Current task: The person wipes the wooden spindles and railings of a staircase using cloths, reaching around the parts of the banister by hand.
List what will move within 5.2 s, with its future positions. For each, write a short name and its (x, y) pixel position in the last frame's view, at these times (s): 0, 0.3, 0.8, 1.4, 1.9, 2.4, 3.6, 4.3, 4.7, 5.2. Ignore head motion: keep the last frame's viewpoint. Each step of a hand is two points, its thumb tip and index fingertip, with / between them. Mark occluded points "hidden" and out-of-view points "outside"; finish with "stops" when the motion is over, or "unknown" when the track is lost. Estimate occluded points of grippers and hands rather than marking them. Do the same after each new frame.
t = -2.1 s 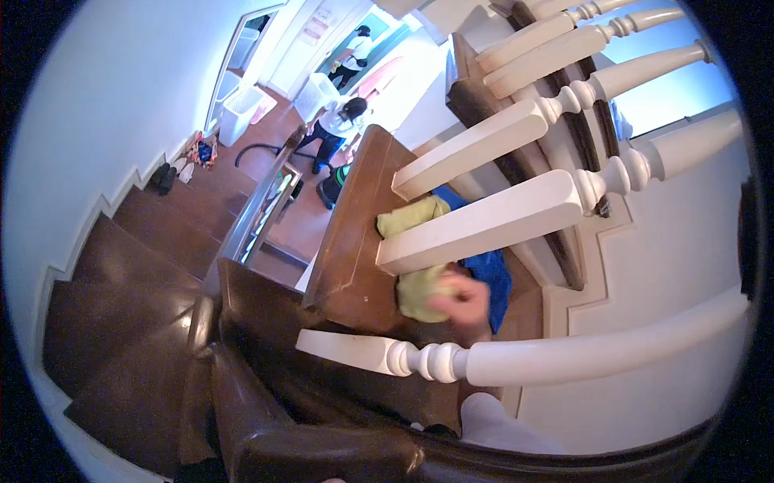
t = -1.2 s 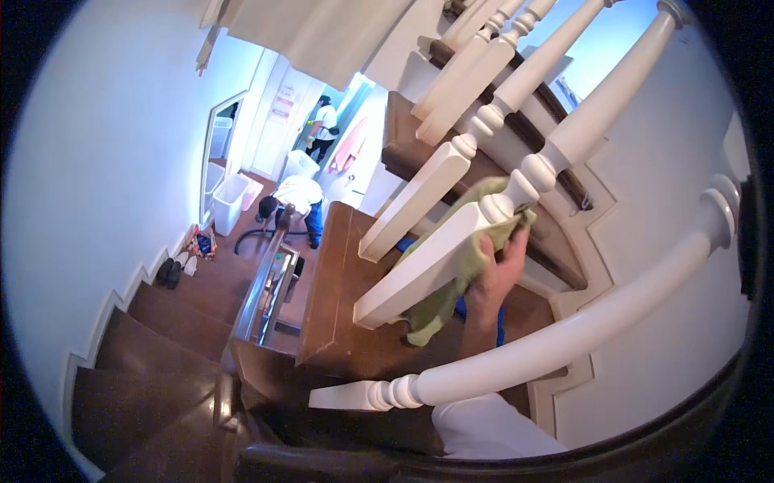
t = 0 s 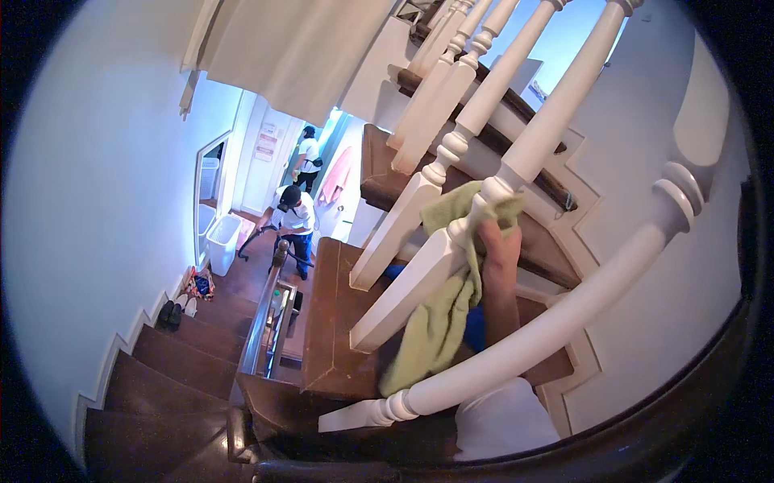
light green cloth: (455, 284) (456, 263) (407, 304) (444, 335) (417, 343) (440, 376) (355, 402) (379, 396) (381, 393) (348, 391)
light green cloth: hidden hidden hidden outside outside outside (234, 481) outside stops
left hand: outside outside outside outside/(330, 481) (267, 460)/(249, 429) (226, 441)/(217, 414) (211, 436)/(192, 407) (219, 452)/(217, 445) (210, 457)/(215, 452) (214, 460)/(213, 455)
right hand: (481, 215)/(477, 197) (487, 203)/(470, 188) (397, 280)/(428, 252) (439, 301)/(440, 274) (398, 322)/(385, 301) (453, 325)/(440, 324) (338, 389)/(326, 363) (373, 400)/(367, 366) (368, 405)/(367, 363) (333, 390)/(333, 351)

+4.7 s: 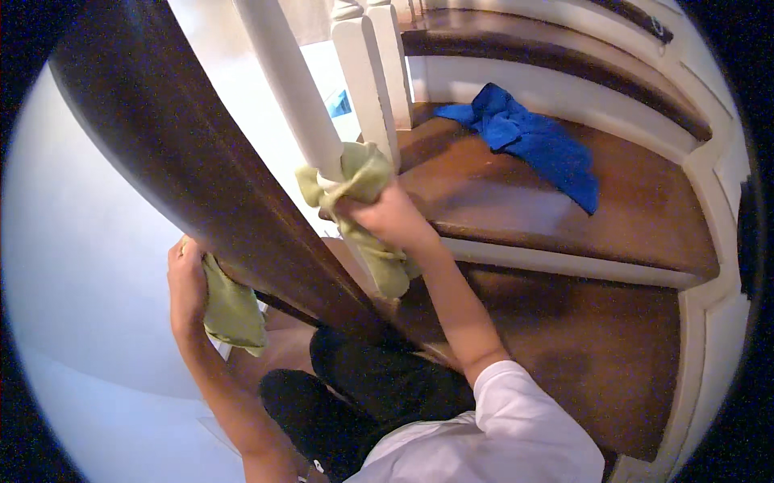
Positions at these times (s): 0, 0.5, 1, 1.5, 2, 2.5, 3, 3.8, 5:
light green cloth: (357, 199) (344, 210) (377, 211) (364, 198) (355, 213) (350, 197) (338, 204) (358, 211) (346, 195)
light green cloth: (232, 309) (235, 311) (235, 318) (237, 317) (236, 309) (236, 310) (231, 329) (232, 322) (230, 330)
left hand: (196, 238)/(211, 247) (197, 240)/(211, 253) (191, 245)/(198, 236) (194, 247)/(205, 238) (192, 239)/(209, 248) (190, 238)/(209, 250) (183, 255)/(196, 250) (178, 249)/(196, 246) (172, 261)/(179, 248)
right hand: (327, 202)/(337, 163) (320, 201)/(325, 167) (358, 195)/(345, 162) (323, 203)/(342, 184) (353, 195)/(347, 190) (319, 198)/(340, 182) (306, 195)/(311, 154) (336, 200)/(316, 173) (312, 202)/(338, 174)

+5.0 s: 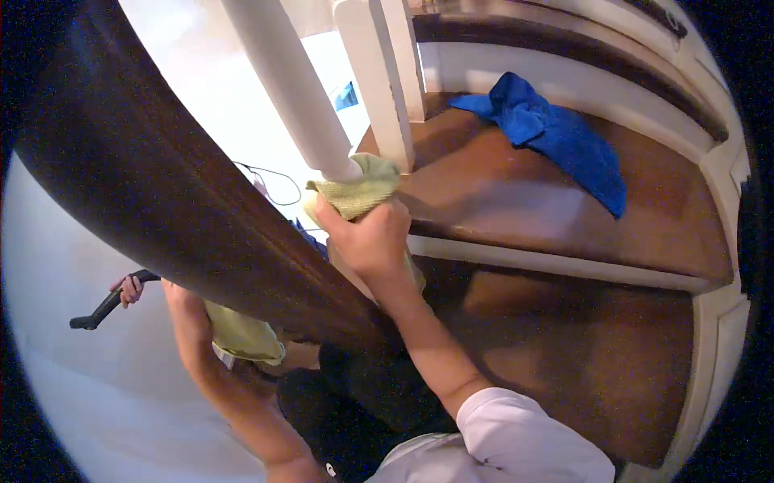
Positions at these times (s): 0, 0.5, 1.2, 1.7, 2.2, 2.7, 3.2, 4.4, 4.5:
light green cloth: (360, 193) (373, 216) (376, 212) (360, 214) (363, 222) (358, 223) (358, 221) (381, 227) (375, 228)
light green cloth: (244, 333) (212, 318) (302, 214) (287, 193) (299, 199) (289, 190) (293, 195) hidden hidden
left hand: (183, 265)/(191, 251) (181, 240)/(171, 224) (324, 224)/(320, 219) (312, 193)/(314, 183) (331, 186)/(330, 189) (316, 174)/(317, 164) (325, 177)/(321, 181) (319, 186)/(326, 173) (306, 187)/(319, 172)
right hand: (324, 202)/(351, 170) (370, 206)/(363, 202) (362, 212)/(374, 210) (368, 195)/(367, 203) (376, 199)/(370, 218) (366, 205)/(366, 217) (358, 230)/(372, 241) (396, 198)/(403, 225) (386, 199)/(393, 229)

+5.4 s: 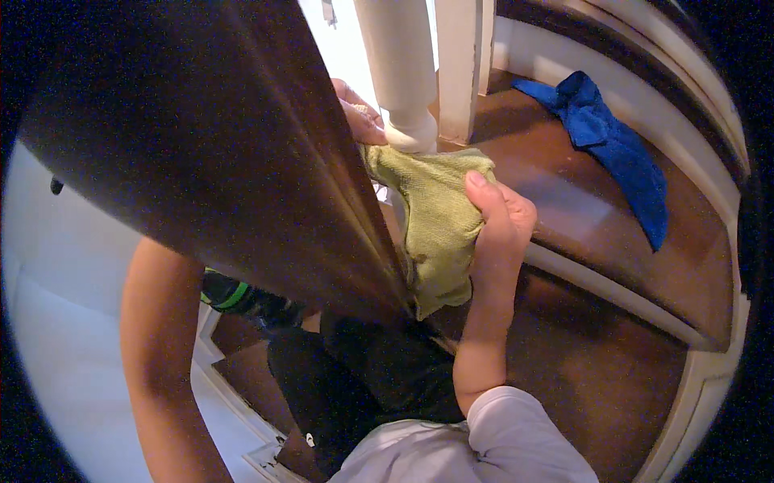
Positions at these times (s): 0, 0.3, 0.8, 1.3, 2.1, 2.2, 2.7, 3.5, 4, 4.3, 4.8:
light green cloth: (435, 215) (432, 156) (399, 183) (397, 186) (400, 186) (377, 185) (412, 195) (402, 177) (406, 217) (414, 202) (407, 208)
light green cloth: hidden hidden (303, 100) (316, 121) (308, 127) (307, 128) (302, 132) (321, 163) (304, 166) (316, 156) (212, 275)
left hand: (367, 141)/(362, 134) (341, 103)/(337, 116) (322, 104)/(324, 119) (304, 115)/(307, 119) (326, 107)/(333, 124) (295, 119)/(304, 133) (306, 110)/(305, 128) (314, 158)/(320, 155) (298, 137)/(297, 155) (303, 129)/(306, 148) (293, 156)/(287, 167)
right hand: (466, 170)/(452, 188) (407, 163)/(454, 124) (373, 142)/(345, 121) (364, 189)/(383, 152) (364, 145)/(335, 108) (317, 154)/(310, 119) (374, 199)/(391, 180) (367, 161)/(397, 143) (390, 179)/(393, 156) (369, 191)/(395, 168) (363, 241)/(370, 223)

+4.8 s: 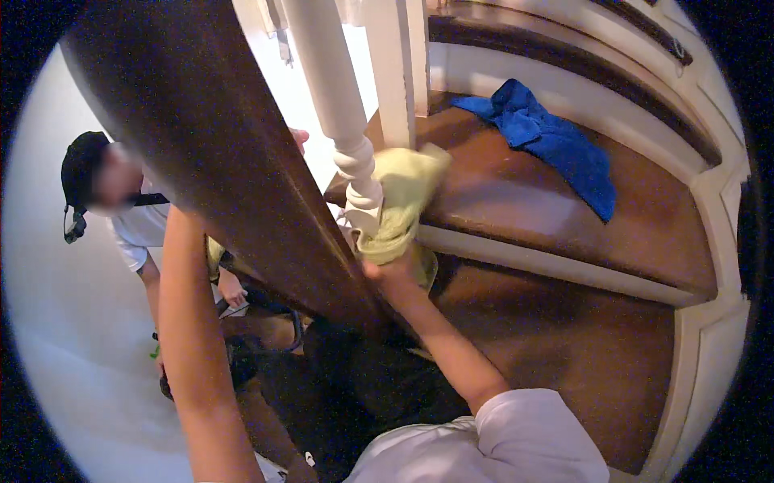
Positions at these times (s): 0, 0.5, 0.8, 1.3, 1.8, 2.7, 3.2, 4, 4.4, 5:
light green cloth: (402, 205) (402, 196) (410, 215) (408, 227) (420, 234) (398, 207) (399, 212) (400, 232) (392, 215) (402, 229)
light green cloth: (214, 254) (228, 242) (225, 246) (212, 266) (210, 281) (242, 229) (252, 222) (248, 227) (247, 230) (263, 227)
left hand: (299, 149)/(293, 160) (299, 154)/(301, 148) (295, 142)/(295, 154) (288, 185)/(286, 150) (291, 158)/(289, 147) (290, 140)/(289, 146) (296, 138)/(303, 144) (288, 140)/(296, 143) (285, 142)/(293, 143) (298, 151)/(306, 150)
right hand: (359, 236)/(367, 218) (359, 214)/(372, 190) (382, 244)/(392, 224) (387, 235)/(402, 200) (405, 254)/(421, 214) (385, 214)/(388, 197) (441, 207)/(411, 192) (382, 202)/(383, 187) (380, 198)/(382, 189) (386, 202)/(388, 194)

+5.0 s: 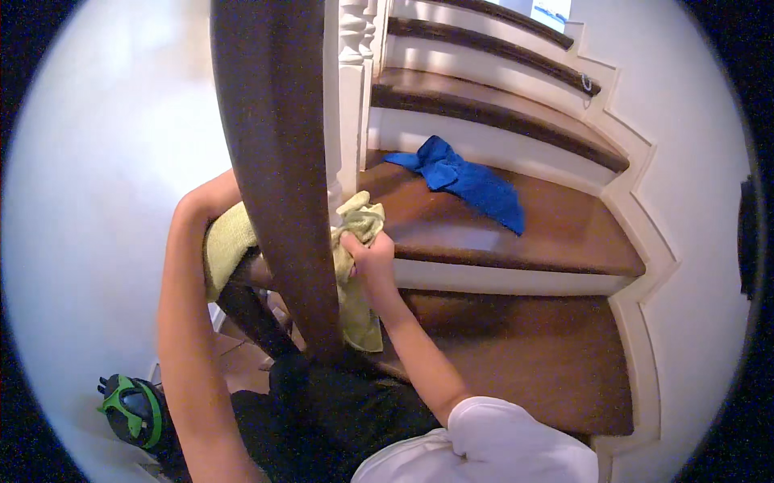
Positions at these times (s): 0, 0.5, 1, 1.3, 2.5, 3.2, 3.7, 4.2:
light green cloth: (358, 260) (356, 262) (361, 265) (355, 273) (358, 265) (355, 262) (367, 251) (357, 293)
light green cloth: (227, 246) (222, 250) (222, 252) (197, 261) (223, 257) (233, 263) (228, 268) (234, 243)
left hand: (271, 175)/(277, 176) (273, 181)/(279, 182) (267, 178)/(283, 172) (239, 169)/(257, 168) (295, 164)/(289, 186) (306, 171)/(301, 192) (298, 173)/(297, 192) (245, 162)/(245, 165)
right hand: (344, 234)/(345, 227) (349, 232)/(350, 223) (364, 222)/(363, 215) (362, 243)/(361, 235) (333, 225)/(326, 217) (342, 229)/(341, 226) (337, 263)/(340, 245) (346, 265)/(332, 252)

